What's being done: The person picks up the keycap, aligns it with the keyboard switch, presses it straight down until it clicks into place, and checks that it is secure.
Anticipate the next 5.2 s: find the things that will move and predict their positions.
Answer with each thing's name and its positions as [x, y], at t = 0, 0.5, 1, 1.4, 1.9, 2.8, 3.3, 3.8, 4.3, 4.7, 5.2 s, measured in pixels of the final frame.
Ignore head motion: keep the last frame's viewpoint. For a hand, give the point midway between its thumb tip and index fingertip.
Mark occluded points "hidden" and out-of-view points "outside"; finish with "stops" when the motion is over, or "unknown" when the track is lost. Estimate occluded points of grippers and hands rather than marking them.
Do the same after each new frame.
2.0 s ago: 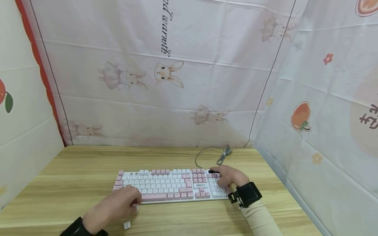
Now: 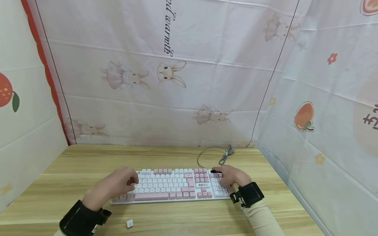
white keycap: [134, 186] [135, 181] [135, 177] [136, 176] [135, 174] [138, 170] stops
left hand: [135, 187] [134, 183] [135, 179] [135, 178] [134, 175] [138, 172] stops

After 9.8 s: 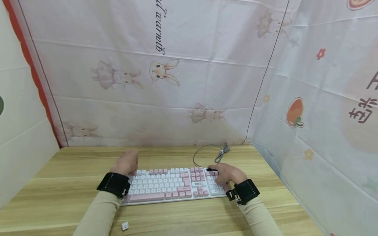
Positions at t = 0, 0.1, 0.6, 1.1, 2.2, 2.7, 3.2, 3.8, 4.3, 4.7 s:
left hand: [131, 170] [131, 170] [132, 172] [132, 173] [133, 173] [135, 173] [139, 176] [142, 187] [142, 194] [145, 198]

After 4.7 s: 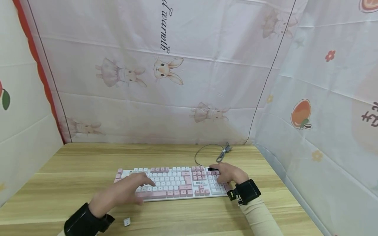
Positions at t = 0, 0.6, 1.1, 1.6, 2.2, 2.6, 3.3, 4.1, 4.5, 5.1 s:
white keycap: [127, 222] [127, 222] [128, 221] [129, 221] [129, 218] [128, 215] [128, 212] [129, 208] [129, 207] [132, 203]
left hand: [148, 195] [141, 211] [136, 220] [131, 222] [129, 218] [128, 216] [128, 212] [130, 210] [130, 208] [133, 204]

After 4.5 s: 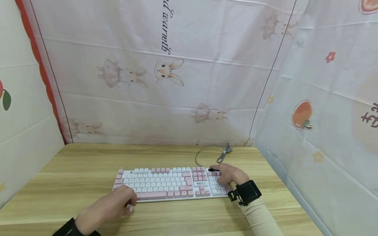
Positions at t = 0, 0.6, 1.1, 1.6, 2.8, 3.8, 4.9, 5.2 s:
white keycap: [129, 207] [133, 203] [135, 196] [134, 192] [130, 183] [133, 173] [132, 168] [132, 168]
left hand: [130, 208] [134, 204] [135, 198] [138, 195] [131, 186] [133, 174] [133, 169] [132, 169]

